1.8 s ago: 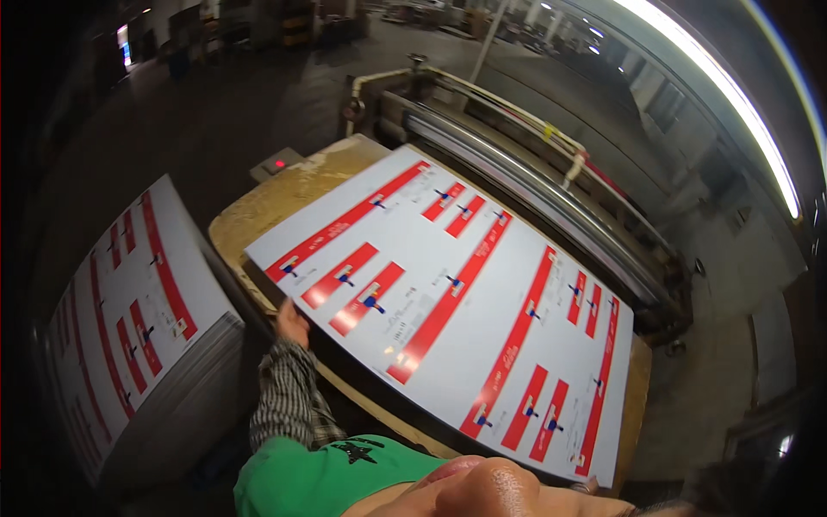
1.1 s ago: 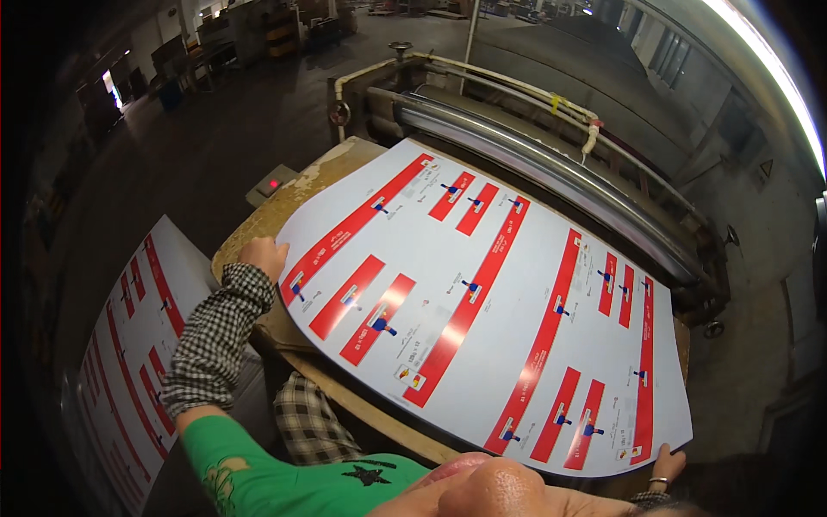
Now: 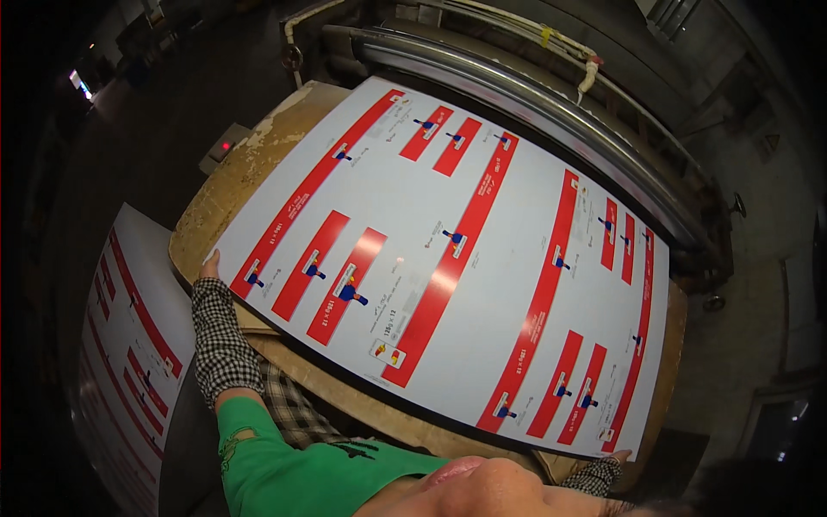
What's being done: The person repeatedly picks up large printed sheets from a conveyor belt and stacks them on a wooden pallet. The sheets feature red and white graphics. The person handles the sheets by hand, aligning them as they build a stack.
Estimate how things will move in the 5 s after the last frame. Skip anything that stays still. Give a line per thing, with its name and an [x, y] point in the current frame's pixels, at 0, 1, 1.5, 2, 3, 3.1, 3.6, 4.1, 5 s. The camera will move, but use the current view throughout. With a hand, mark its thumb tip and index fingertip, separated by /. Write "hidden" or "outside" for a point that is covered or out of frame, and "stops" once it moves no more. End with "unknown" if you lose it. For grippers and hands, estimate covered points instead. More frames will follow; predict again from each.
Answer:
batch of red and white printed sheets: [478, 256] [537, 326] [497, 316] [495, 397] stops
red and white printed sheet: hidden hidden hidden [489, 271] [493, 295] [489, 292] [522, 221] hidden hidden
red and white printed sheet: hidden hidden hidden hidden hidden hidden [471, 306] [489, 298] [549, 200]
left hand: [212, 242]/[213, 248] [324, 327]/[332, 323] [393, 368]/[395, 364] [399, 366]/[397, 361] [385, 369]/[388, 371] [388, 368]/[391, 369] [399, 363]/[400, 361] [390, 364]/[396, 362] [396, 373]/[397, 367]
right hand: [636, 449]/[618, 458] [632, 446]/[613, 454] [631, 440]/[611, 447] [447, 391]/[468, 355] [462, 395]/[463, 390] [452, 401]/[456, 398] [441, 368]/[453, 344] [460, 395]/[457, 381] [444, 393]/[448, 378]

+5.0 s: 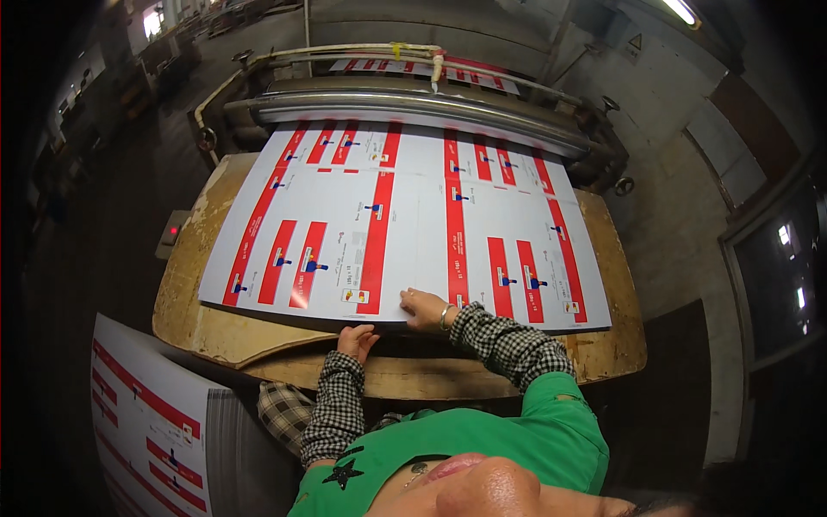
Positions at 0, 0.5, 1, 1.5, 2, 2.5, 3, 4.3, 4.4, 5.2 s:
red and white printed sheet: [413, 220] [410, 217] [415, 167] hidden hidden hidden hidden hidden hidden hidden
red and white printed sheet: hidden hidden [406, 219] [407, 217] [416, 185] hidden hidden hidden hidden hidden
red and white printed sheet: hidden hidden hidden hidden [414, 247] [414, 216] [415, 197] hidden hidden hidden
red and white printed sheet: hidden hidden hidden hidden hidden hidden hidden [395, 246] [395, 241] [394, 215]
right hand: [410, 322]/[408, 309] [410, 325]/[414, 317] [408, 326]/[401, 295] [416, 315]/[409, 303] [393, 308]/[395, 282] [404, 300]/[410, 292] [393, 290]/[401, 275] [400, 338]/[394, 305] [402, 337]/[395, 306] [406, 305]/[407, 297]

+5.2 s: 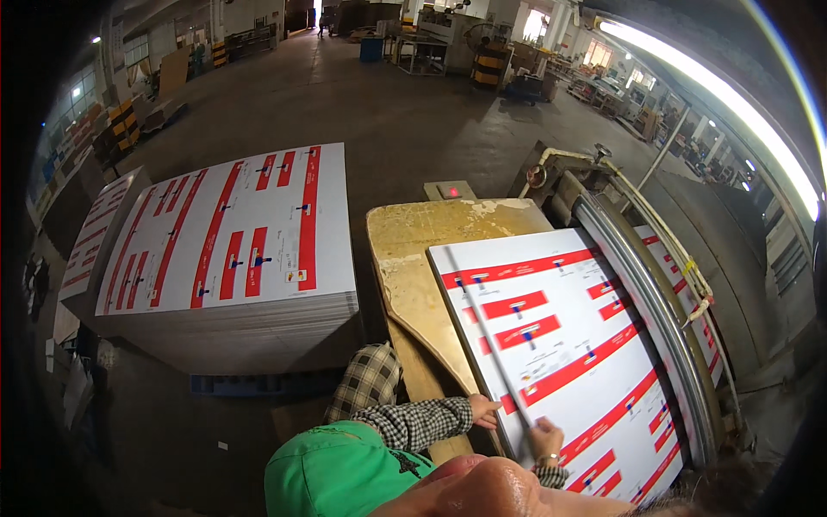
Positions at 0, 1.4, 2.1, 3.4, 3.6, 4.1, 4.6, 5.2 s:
red and white printed sheet: hidden [575, 400] [596, 387] hidden hidden hidden hidden hidden
red and white printed sheet: hidden hidden hidden [615, 373] [636, 358] hidden hidden hidden
red and white printed sheet: hidden hidden hidden hidden [579, 396] [600, 378] [627, 359] hidden
red and white printed sheet: hidden hidden hidden hidden hidden hidden [560, 406] [600, 378]
left hand: [503, 403]/[495, 409] [499, 402]/[493, 409] [493, 401]/[493, 406] [500, 399]/[495, 406] [500, 403]/[500, 407] [487, 405]/[494, 407] [501, 401]/[498, 407] [486, 405]/[487, 408]
right hand: [533, 428]/[538, 425] [506, 434]/[533, 413] [519, 440]/[525, 431] [539, 420]/[547, 418] [504, 436]/[530, 411] [532, 435]/[537, 427] [518, 425]/[541, 410] [530, 439]/[533, 429]

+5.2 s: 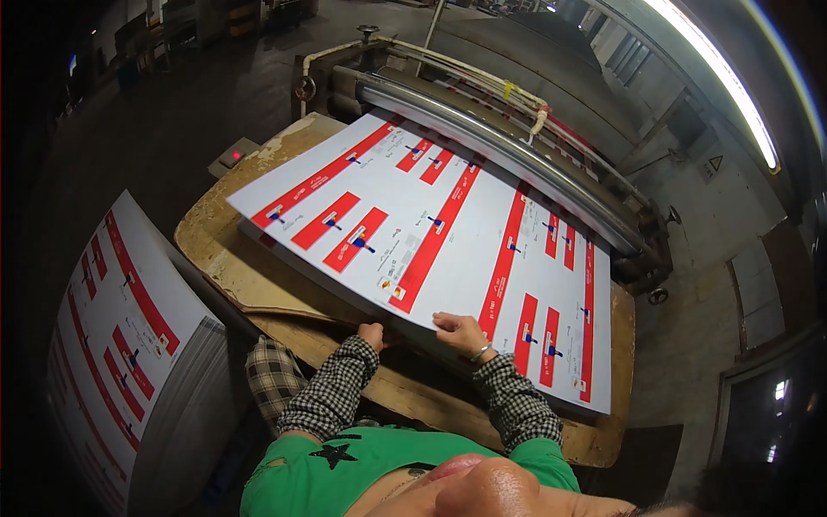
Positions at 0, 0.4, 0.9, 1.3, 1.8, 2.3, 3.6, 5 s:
red and white printed sheet: [465, 239] [477, 217] hidden hidden hidden hidden hidden hidden
red and white printed sheet: hidden hidden [464, 238] [466, 243] [493, 193] hidden hidden hidden
right hand: [440, 332]/[437, 320] [437, 306]/[446, 296] [444, 321]/[440, 309] [432, 335]/[432, 322] [428, 342]/[429, 317] [431, 339]/[430, 326] [430, 304]/[444, 290] [432, 342]/[426, 321]

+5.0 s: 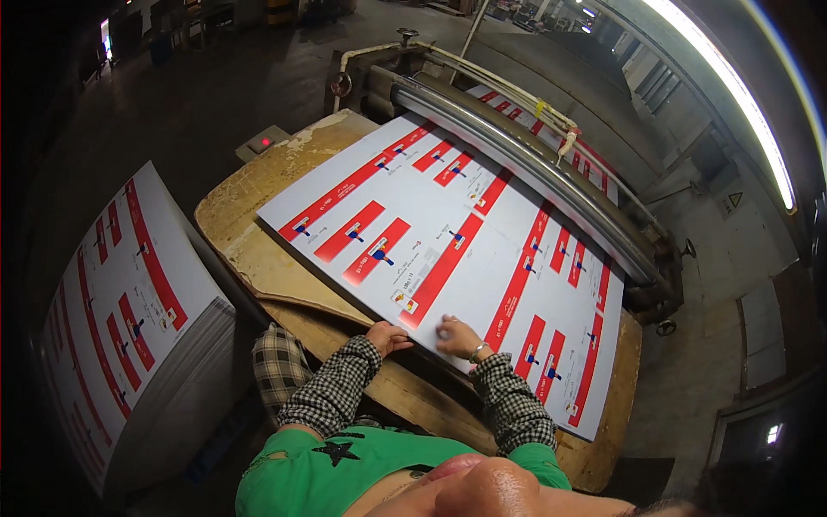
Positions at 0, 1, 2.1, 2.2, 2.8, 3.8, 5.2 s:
red and white printed sheet: hidden hidden [492, 255] [498, 244] [526, 192] hidden hidden
red and white printed sheet: hidden hidden hidden hidden [485, 257] [526, 195] hidden
right hand: [440, 350]/[437, 328] [442, 336]/[444, 328] [440, 327]/[443, 316] [440, 321]/[448, 309] [449, 333]/[445, 321] [452, 329]/[453, 319] [436, 356]/[441, 334]

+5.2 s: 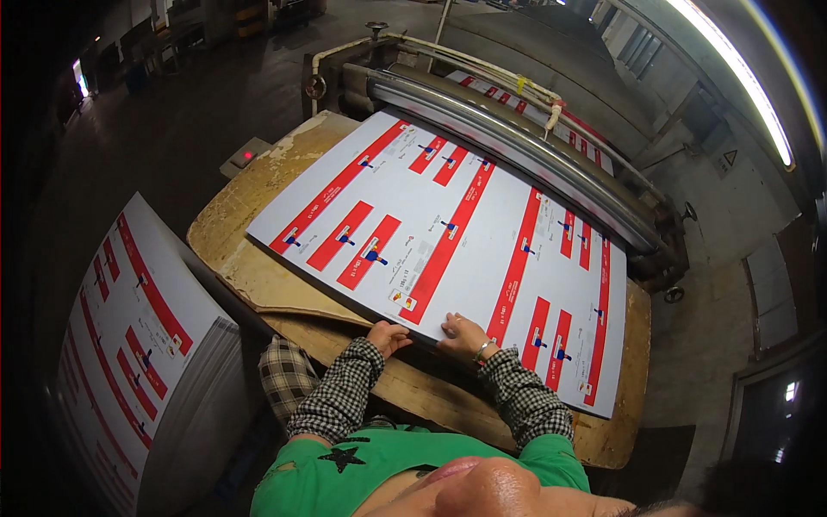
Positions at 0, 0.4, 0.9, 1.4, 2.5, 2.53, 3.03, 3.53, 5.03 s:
red and white printed sheet: [478, 248] [480, 245] [508, 191] hidden hidden hidden hidden hidden hidden
right hand: [442, 348]/[444, 325] [444, 339]/[445, 331] [428, 343]/[434, 311] [439, 336]/[439, 322] [437, 327]/[441, 327] [436, 329]/[441, 328] [432, 338]/[436, 334] [435, 330]/[435, 326] [430, 316]/[443, 296]

